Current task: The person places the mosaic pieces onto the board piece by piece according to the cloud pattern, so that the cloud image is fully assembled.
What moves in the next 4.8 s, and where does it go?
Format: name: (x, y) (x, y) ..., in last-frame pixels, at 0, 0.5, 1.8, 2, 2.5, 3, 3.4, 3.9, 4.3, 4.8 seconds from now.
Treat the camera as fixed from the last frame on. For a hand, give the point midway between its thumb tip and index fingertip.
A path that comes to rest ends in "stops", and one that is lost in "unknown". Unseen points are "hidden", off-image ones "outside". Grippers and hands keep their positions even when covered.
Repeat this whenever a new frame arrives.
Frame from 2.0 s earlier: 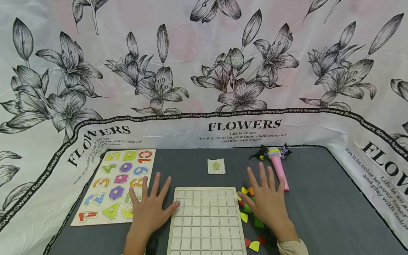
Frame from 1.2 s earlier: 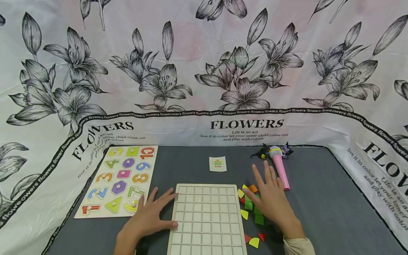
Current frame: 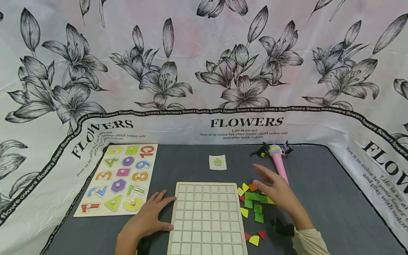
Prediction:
orange square mosaic piece: (253, 187) (253, 187) (245, 181) (238, 180) (224, 182) (212, 191) (207, 195) stops
right hand: (255, 172) (254, 183) (249, 179) (243, 178) (229, 179) (217, 187) (212, 192) (211, 193) (215, 189) (235, 181)

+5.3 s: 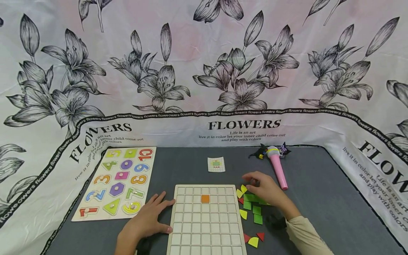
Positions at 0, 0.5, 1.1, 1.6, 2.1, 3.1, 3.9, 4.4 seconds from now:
yellow quarter-circle mosaic piece: (244, 188) (244, 188) (244, 188) (241, 185) (230, 186) (213, 191) (212, 196) (212, 198)
right hand: (247, 182) (246, 184) (248, 185) (244, 181) (233, 183) (217, 189) (217, 194) (216, 197)

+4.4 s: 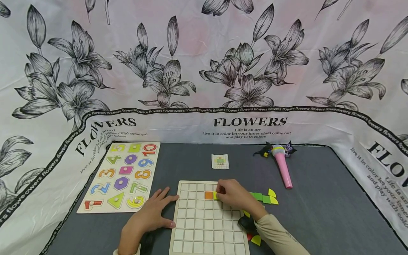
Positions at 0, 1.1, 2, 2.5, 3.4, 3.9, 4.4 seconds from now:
yellow quarter-circle mosaic piece: (243, 191) (243, 191) (243, 191) (244, 192) (237, 191) (230, 198) (225, 204)
right hand: (220, 194) (236, 188) (244, 186) (246, 190) (240, 191) (234, 196) (229, 201)

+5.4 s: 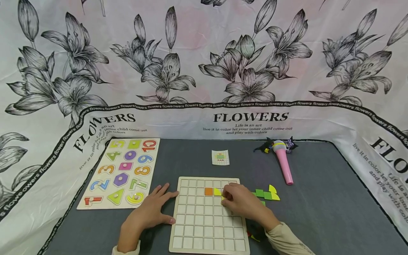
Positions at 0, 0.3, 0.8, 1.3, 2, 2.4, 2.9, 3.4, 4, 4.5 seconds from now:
yellow quarter-circle mosaic piece: (272, 188) (272, 188) (272, 188) (272, 188) (272, 188) (266, 188) (247, 195) (237, 202) (226, 210) (225, 210)
right hand: (225, 200) (227, 199) (243, 191) (271, 185) (272, 188) (266, 186) (250, 193) (239, 198) (231, 207) (229, 206)

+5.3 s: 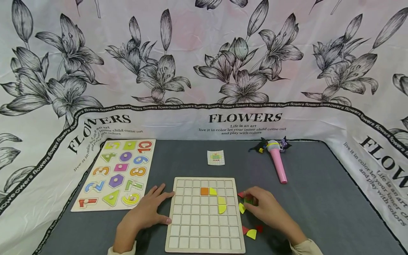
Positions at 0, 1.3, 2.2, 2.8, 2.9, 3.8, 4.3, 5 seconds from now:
yellow quarter-circle mosaic piece: hidden (268, 194) (231, 189) (211, 188) (209, 188) (196, 191) stops
right hand: (244, 200) (270, 194) (234, 186) (215, 186) (212, 186) (199, 187) (198, 190) (219, 187)

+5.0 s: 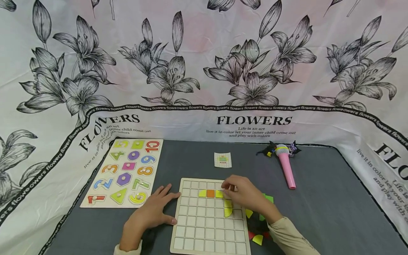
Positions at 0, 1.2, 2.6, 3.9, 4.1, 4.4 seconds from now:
yellow quarter-circle mosaic piece: (249, 213) (248, 210) (217, 197) (191, 196) (190, 198) (191, 202)
right hand: (225, 189) (248, 207) (219, 196) (196, 197) stops

